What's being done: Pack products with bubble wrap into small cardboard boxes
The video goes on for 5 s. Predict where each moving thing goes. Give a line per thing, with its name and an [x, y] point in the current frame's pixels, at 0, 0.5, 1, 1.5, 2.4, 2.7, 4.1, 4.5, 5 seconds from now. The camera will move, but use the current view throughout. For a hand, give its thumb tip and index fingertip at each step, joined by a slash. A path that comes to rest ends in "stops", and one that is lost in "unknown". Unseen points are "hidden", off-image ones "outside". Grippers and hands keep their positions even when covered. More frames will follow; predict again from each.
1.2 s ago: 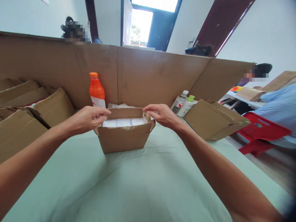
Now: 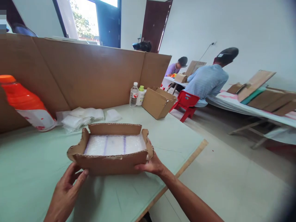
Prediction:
cardboard box with purple-white packs: [112, 151] [195, 127] [180, 119] stops
cardboard box with white carton: outside outside outside outside [5, 203] [24, 196] hidden [50, 144] [57, 143]
bubble wrap strip: [112, 115] [112, 115] [112, 115] [112, 115] [112, 115] [112, 115] [113, 112] [109, 114] [120, 147]
left hand: [89, 168]/[85, 159] [99, 180]/[102, 171] [100, 179]/[103, 172] [23, 186]/[29, 170] outside unknown
right hand: [137, 167]/[142, 133] [197, 136]/[209, 131] unknown

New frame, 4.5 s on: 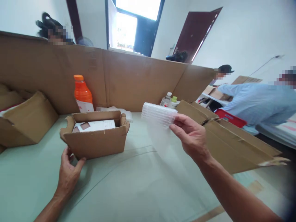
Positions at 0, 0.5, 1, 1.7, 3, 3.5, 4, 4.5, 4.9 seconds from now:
cardboard box with white carton: [96, 134] [99, 135] [95, 134] [83, 135] stops
bubble wrap strip: [158, 123] [153, 156] [145, 161] [148, 163] [129, 169] [126, 169] [122, 174] [122, 186] [123, 182]
left hand: [86, 155]/[71, 146] [81, 159]/[66, 146] [81, 157]/[68, 146] [86, 171]/[84, 157] [119, 185]/[122, 173] [117, 207]/[123, 186] [114, 197]/[117, 181] [110, 201]/[112, 185] [107, 205]/[100, 187]
right hand: [171, 125]/[170, 117] [154, 128]/[152, 127] [125, 152]/[124, 138] [141, 141]/[134, 135] [149, 179]/[144, 173] [134, 197]/[128, 194] [133, 205]/[128, 198] [132, 205]/[128, 194] [131, 197]/[126, 188]

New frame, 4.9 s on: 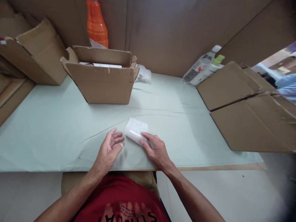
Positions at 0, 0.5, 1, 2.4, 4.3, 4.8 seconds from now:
cardboard box with white carton: [103, 76] [103, 76] [103, 76] [88, 74] [147, 105] [221, 94]
bubble wrap strip: [136, 131] [131, 145] [134, 145] [127, 76] [169, 116] hidden
left hand: [123, 140]/[116, 129] [128, 149]/[121, 130] [126, 152]/[130, 132] [92, 91]/[103, 76] [130, 116]/[127, 107] unknown
right hand: [142, 141]/[139, 134] [139, 151]/[140, 135] [140, 147]/[140, 135] [130, 72]/[131, 74] [166, 131]/[167, 127] [206, 121]/[214, 114]

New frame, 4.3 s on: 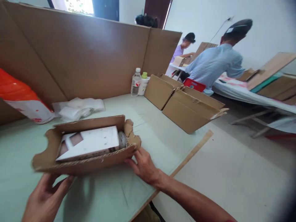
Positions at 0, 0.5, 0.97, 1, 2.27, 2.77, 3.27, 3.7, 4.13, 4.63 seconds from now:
cardboard box with white carton: [88, 147] [148, 104] [154, 96] [154, 97] [146, 95] stops
cardboard box with snack bags: outside outside outside outside outside outside [64, 180] [64, 149] [66, 145] [62, 144]
bubble wrap strip: hidden hidden hidden hidden [86, 103] [86, 103] [86, 103] [86, 103] [82, 102] [107, 106]
right hand: [125, 157]/[126, 151] [157, 123]/[159, 114] [155, 122]/[156, 112] [155, 122]/[156, 112] unknown

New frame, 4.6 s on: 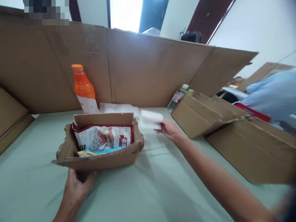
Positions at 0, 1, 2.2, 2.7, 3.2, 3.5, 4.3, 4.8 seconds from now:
cardboard box with snack bags: [102, 144] [100, 135] [99, 132] stops
bubble wrap strip: [151, 120] [152, 148] [122, 204] outside [130, 210] [130, 206] [124, 210] outside
left hand: [94, 167]/[83, 159] [90, 157]/[84, 147] outside/[105, 190] outside outside outside/[112, 205] outside/[120, 219] outside/[115, 205]
right hand: [155, 117]/[156, 122] [129, 148]/[125, 138] [148, 214]/[140, 211] [145, 189]/[139, 179] outside/[142, 214] outside outside outside/[128, 200]

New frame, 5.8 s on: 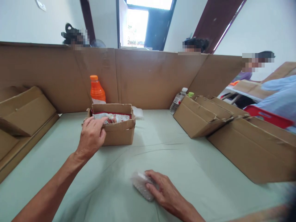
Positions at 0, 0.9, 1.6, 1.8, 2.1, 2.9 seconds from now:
cardboard box with snack bags: [112, 125] [110, 155] [113, 153] [102, 151] [141, 149] [263, 168]
bubble wrap strip: [143, 185] [105, 152] [108, 155] [108, 155] [108, 155] hidden
left hand: [103, 127]/[109, 118] [98, 185]/[110, 178] [90, 186]/[77, 168] [95, 185]/[82, 169] [127, 176]/[119, 160] [231, 183]/[218, 158]
right hand: [148, 183]/[144, 175] [113, 149]/[114, 150] [155, 164]/[153, 152] [130, 171]/[133, 150] [166, 173]/[167, 157] [258, 208]/[274, 200]

